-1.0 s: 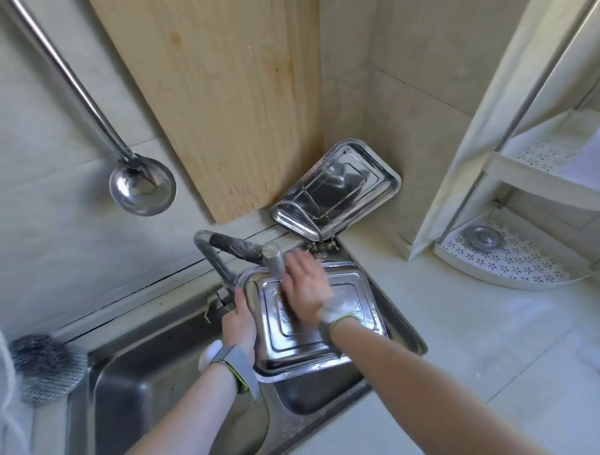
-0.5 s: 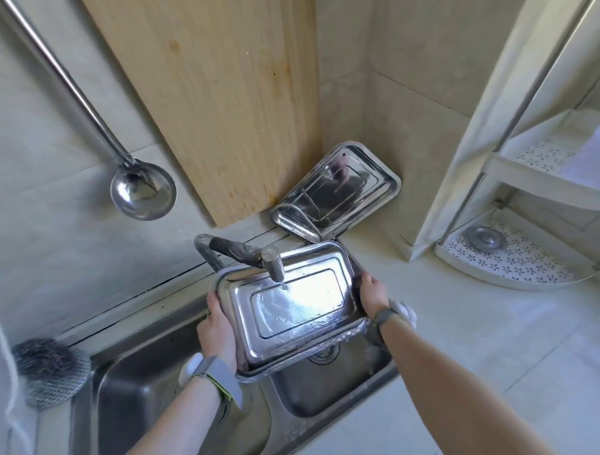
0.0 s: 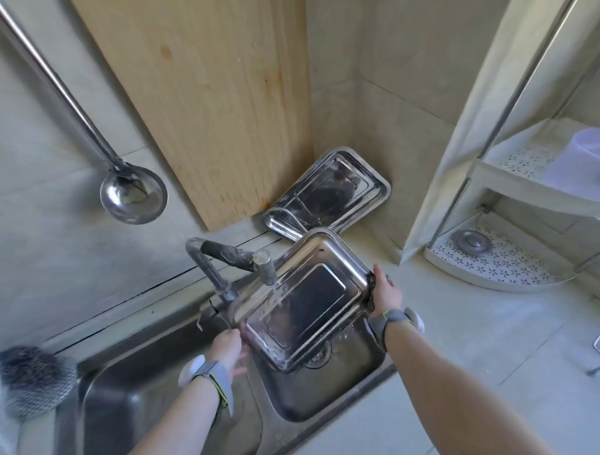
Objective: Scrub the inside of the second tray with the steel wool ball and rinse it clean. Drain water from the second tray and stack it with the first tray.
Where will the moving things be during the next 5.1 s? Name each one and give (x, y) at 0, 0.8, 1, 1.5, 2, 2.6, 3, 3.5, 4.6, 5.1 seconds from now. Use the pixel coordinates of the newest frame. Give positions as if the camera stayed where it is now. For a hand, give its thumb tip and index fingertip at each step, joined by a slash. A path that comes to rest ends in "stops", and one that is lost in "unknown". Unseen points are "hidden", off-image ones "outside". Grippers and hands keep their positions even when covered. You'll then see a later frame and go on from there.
stainless steel tray: (302, 300) (305, 324) (308, 325) (310, 318) (319, 323) (288, 329) (303, 292) (302, 298) (354, 306) (347, 310)
dark steel wool ball: (369, 284) (339, 334) (367, 318) (425, 284) stops
left hand: (236, 325)/(242, 334) (286, 304)/(282, 306) (274, 324)/(276, 313) (253, 285)/(249, 299) (272, 339)/(270, 345) (230, 315)/(234, 306) (214, 327)/(214, 321) (230, 321)/(224, 313) (291, 326)/(299, 314) (286, 317)/(289, 313)
right hand: (371, 263)/(363, 282) (318, 297)/(321, 316) (348, 294)/(351, 314) (372, 281)/(391, 287) (345, 261)/(370, 274) (346, 329)/(347, 335) (358, 264)/(360, 266) (363, 265)/(356, 263) (422, 275)/(417, 272) (408, 263)/(379, 247)

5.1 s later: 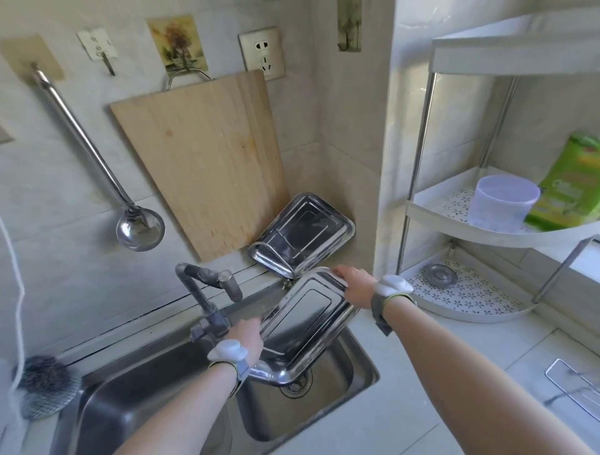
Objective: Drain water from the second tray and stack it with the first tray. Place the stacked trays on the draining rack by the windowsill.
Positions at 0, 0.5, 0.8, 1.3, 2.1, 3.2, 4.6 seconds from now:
stainless steel tray: (302, 326) (299, 325) (302, 340) (300, 330) (316, 329) (315, 339) outside
stainless steel tray: (303, 235) (298, 234) (299, 242) (328, 255) (309, 272) (323, 319) outside
left hand: (250, 330)/(255, 328) (243, 325)/(257, 318) (249, 334)/(268, 327) (241, 332)/(258, 318) (263, 321)/(267, 310) (256, 327)/(272, 315) (558, 308)/(551, 314)
right hand: (353, 285)/(332, 272) (332, 222)/(332, 200) (331, 226)/(328, 226) (382, 242)/(367, 234) (351, 278)/(332, 281) (361, 309)/(356, 315) outside

